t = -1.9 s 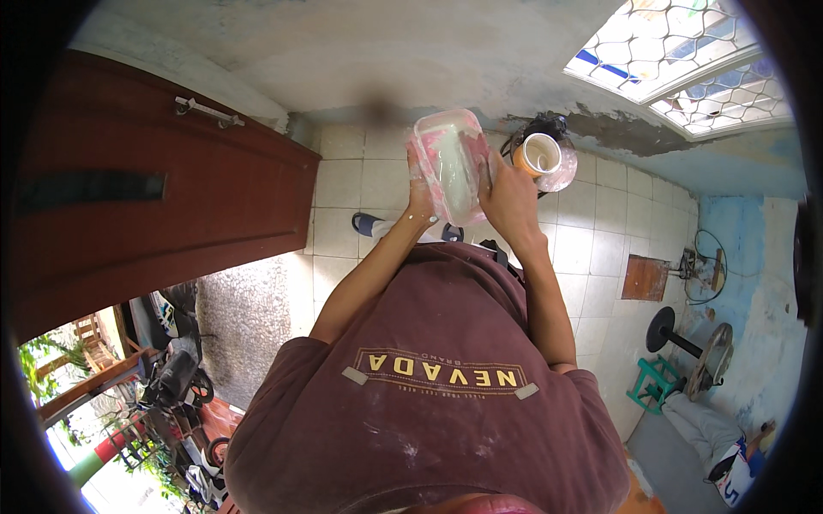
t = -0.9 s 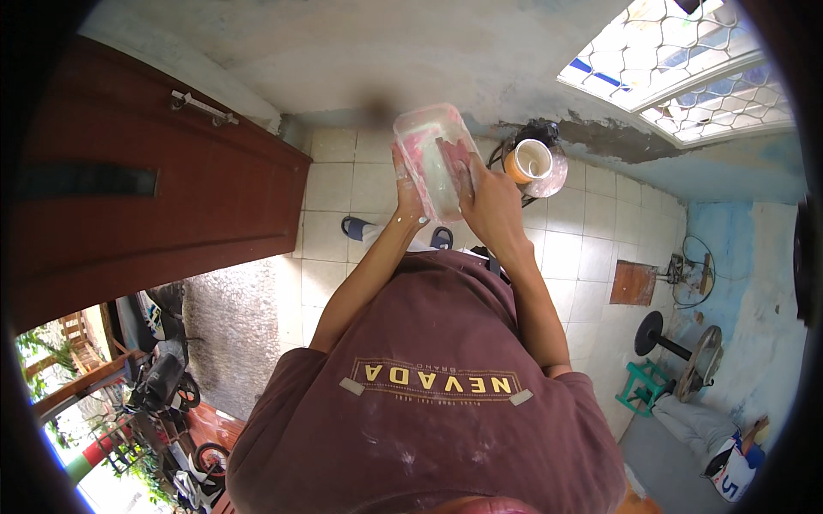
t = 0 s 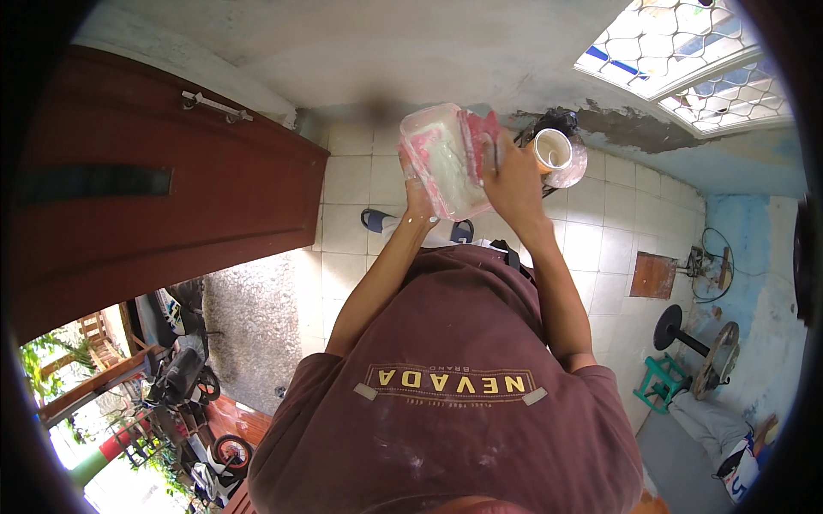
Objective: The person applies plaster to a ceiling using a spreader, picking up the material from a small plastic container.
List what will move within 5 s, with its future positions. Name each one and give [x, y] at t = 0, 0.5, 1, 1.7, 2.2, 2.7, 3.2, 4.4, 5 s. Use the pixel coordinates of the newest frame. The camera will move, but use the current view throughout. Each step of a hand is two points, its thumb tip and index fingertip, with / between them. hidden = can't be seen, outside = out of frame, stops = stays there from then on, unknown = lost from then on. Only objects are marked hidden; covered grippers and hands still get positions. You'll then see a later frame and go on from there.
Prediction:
clear pink plastic container: [446, 161] [443, 151] [446, 147] [392, 124] [349, 118] [305, 112] [292, 109] stops
red plastic spreader: [481, 144] [471, 157] [474, 127] [407, 105] [343, 94] [302, 104] [290, 89] [298, 83] [284, 88]
left hand: [397, 148]/[439, 131] [401, 141]/[437, 122] [394, 139]/[429, 114] [345, 115]/[389, 95] [305, 106]/[348, 92] [268, 104]/[312, 83] [258, 104]/[301, 80] stops
right hand: [484, 156]/[493, 141] [480, 150]/[487, 151] [480, 122]/[487, 124] [409, 101]/[425, 105] [345, 88]/[359, 89] [306, 93]/[318, 99] [291, 86]/[302, 91] [300, 79]/[312, 83] [285, 82]/[298, 85]

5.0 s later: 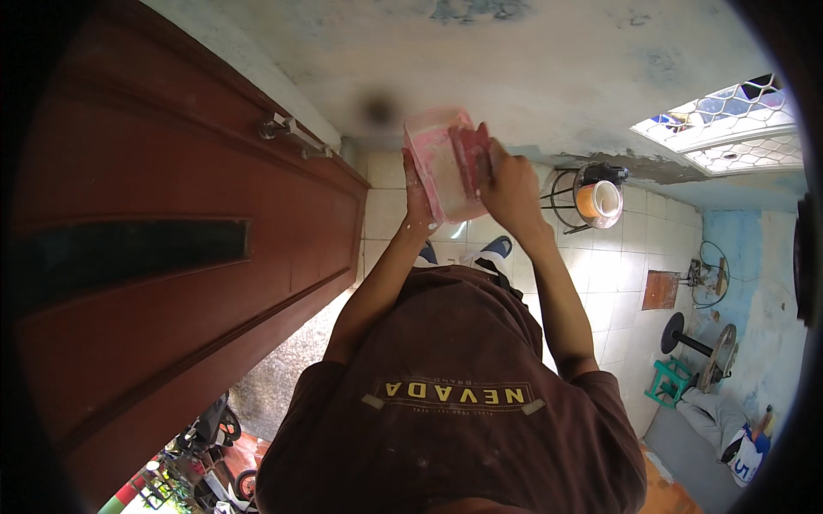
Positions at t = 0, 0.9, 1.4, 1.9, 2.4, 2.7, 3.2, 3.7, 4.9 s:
clear pink plastic container: [446, 166] [443, 170] [451, 181] [435, 176] [437, 175] [437, 172] [435, 172] stops
red plastic spreader: [471, 155] [466, 149] [457, 157] [454, 159] [448, 174] [453, 165] [462, 162] [451, 169] [449, 172]
left hand: [403, 149]/[447, 132] [396, 159]/[437, 135] [403, 166]/[444, 146] [385, 166]/[429, 142] [392, 163]/[432, 143] [389, 163]/[432, 142] [390, 162]/[427, 139] [387, 163]/[431, 141] [383, 164]/[427, 143]
right hand: [478, 151]/[487, 156] [473, 148]/[482, 153] [463, 155]/[477, 161] [457, 157]/[466, 160] [452, 177]/[461, 167] [460, 164]/[471, 167] [465, 162]/[475, 170] [453, 168]/[459, 162] [454, 164]/[464, 169]

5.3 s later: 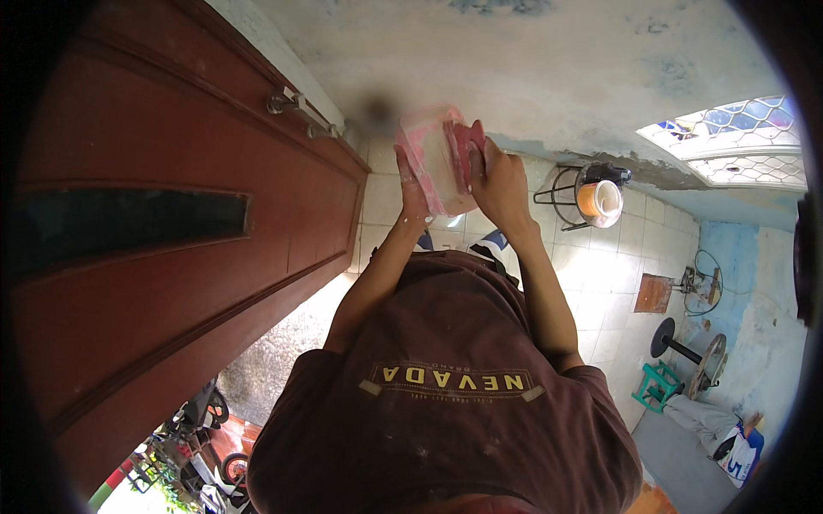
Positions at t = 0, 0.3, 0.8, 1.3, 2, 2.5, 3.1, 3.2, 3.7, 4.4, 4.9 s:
clear pink plastic container: [438, 161] [442, 160] [449, 159] [495, 161] [539, 153] [583, 170] [590, 171] [594, 168] [595, 164] [589, 160] [592, 167]
red plastic spreader: [464, 152] [459, 156] [491, 152] [509, 163] [581, 153] [612, 179] [635, 164] [618, 169] [643, 159] [634, 158] [627, 160]
left hand: [396, 145]/[438, 129] [401, 144]/[440, 129] [404, 145]/[445, 128] [465, 137]/[495, 130] [513, 135]/[535, 125] [560, 155]/[571, 144] [568, 155]/[582, 141] [576, 152]/[583, 138] [576, 150]/[589, 136] stops
right hand: [469, 151]/[478, 160] [466, 155]/[476, 163] [500, 162]/[502, 155] [516, 176]/[524, 162] [586, 164]/[591, 154] [618, 180]/[621, 175] [641, 173]/[642, 159] [624, 177]/[624, 163] [648, 171]/[649, 158] [637, 166]/[640, 156] [632, 167]/[634, 158]

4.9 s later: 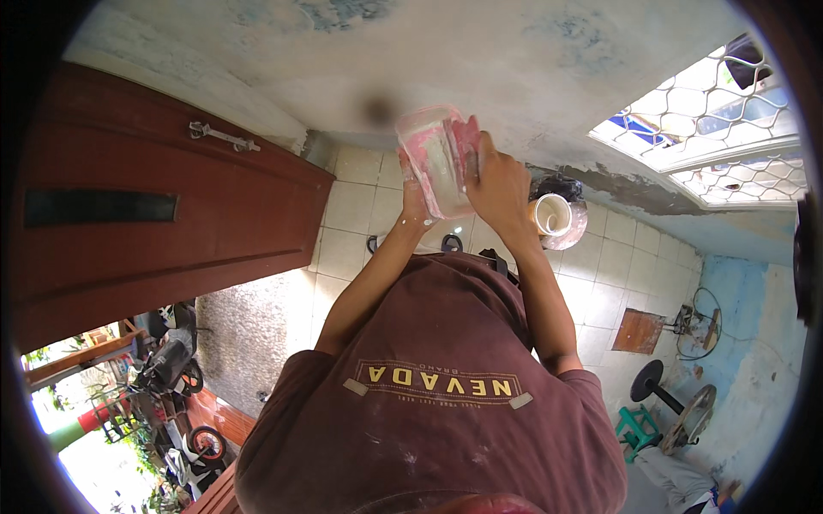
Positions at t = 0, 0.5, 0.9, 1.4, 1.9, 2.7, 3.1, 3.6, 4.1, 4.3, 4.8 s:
red plastic spreader: [463, 148] [453, 168] [451, 167] [454, 167] [455, 164] [460, 160] [462, 159] [456, 178] [444, 171] [453, 161] [457, 163]
left hand: [398, 149]/[445, 133] [395, 153]/[438, 141] [393, 162]/[433, 146] [397, 165]/[443, 150] [399, 168]/[441, 152] [405, 166]/[446, 149] [403, 165]/[449, 149] [405, 166]/[450, 151] [399, 167]/[443, 152] [396, 164]/[436, 145] [394, 168]/[438, 146]
right hand: [470, 155]/[479, 144] [461, 176]/[467, 160] [457, 184]/[461, 162] [459, 174]/[467, 165] [462, 176]/[469, 165] [472, 177]/[476, 157] [471, 173]/[479, 158] [469, 190]/[472, 172] [455, 182]/[460, 169] [461, 170]/[471, 161] [464, 172]/[474, 164]

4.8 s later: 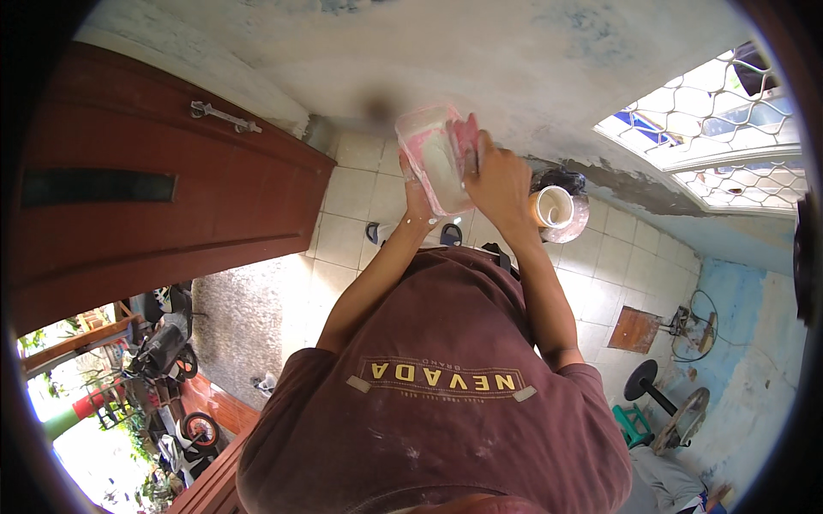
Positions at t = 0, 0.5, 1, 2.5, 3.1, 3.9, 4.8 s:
clear pink plastic container: [437, 159] [435, 164] [439, 163] hidden [446, 130] [376, 120] [334, 131]
red plastic spreader: [463, 145] [457, 152] [461, 158] [494, 116] [458, 120] [387, 101] [334, 110]
right hand: [470, 154]/[480, 148] [465, 160]/[474, 154] [466, 162]/[476, 159] [492, 129]/[503, 121] [466, 131]/[472, 118] [391, 110]/[393, 91] [334, 116]/[342, 105]

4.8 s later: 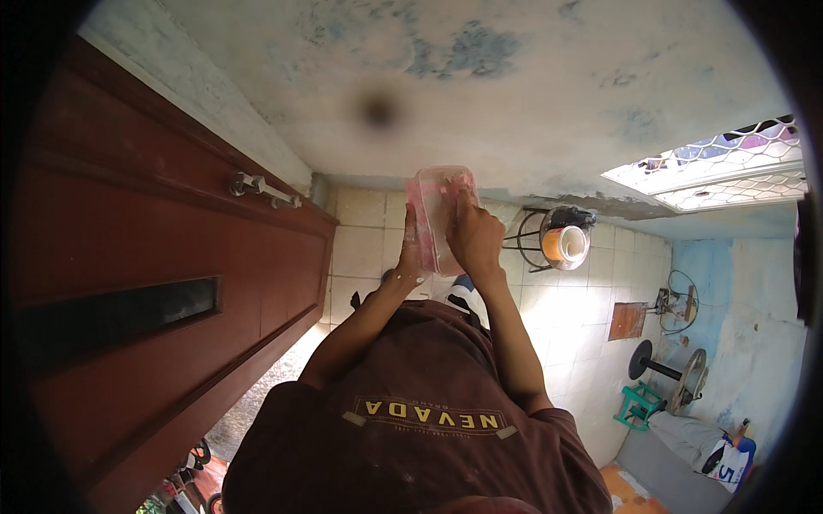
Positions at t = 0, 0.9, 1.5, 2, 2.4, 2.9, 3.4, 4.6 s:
clear pink plastic container: [442, 220] [420, 221] [423, 228] [422, 229] [426, 228] [426, 233] [428, 231] [416, 233]
red plastic spreader: [454, 200] [432, 218] [432, 226] [440, 225] [449, 226] [464, 228] [445, 232] [433, 220]
left hand: [406, 203]/[442, 192] [379, 211]/[420, 198] [382, 216]/[424, 203] [387, 217]/[431, 205] [391, 215]/[430, 204] [381, 217]/[428, 198] [381, 217]/[429, 197] [374, 216]/[421, 197]
right hand: [457, 208]/[462, 195] [437, 224]/[445, 224] [438, 234]/[444, 231] [448, 229]/[456, 230] [455, 237]/[461, 227] [471, 236]/[475, 235] [448, 237]/[456, 238] [442, 231]/[446, 222]

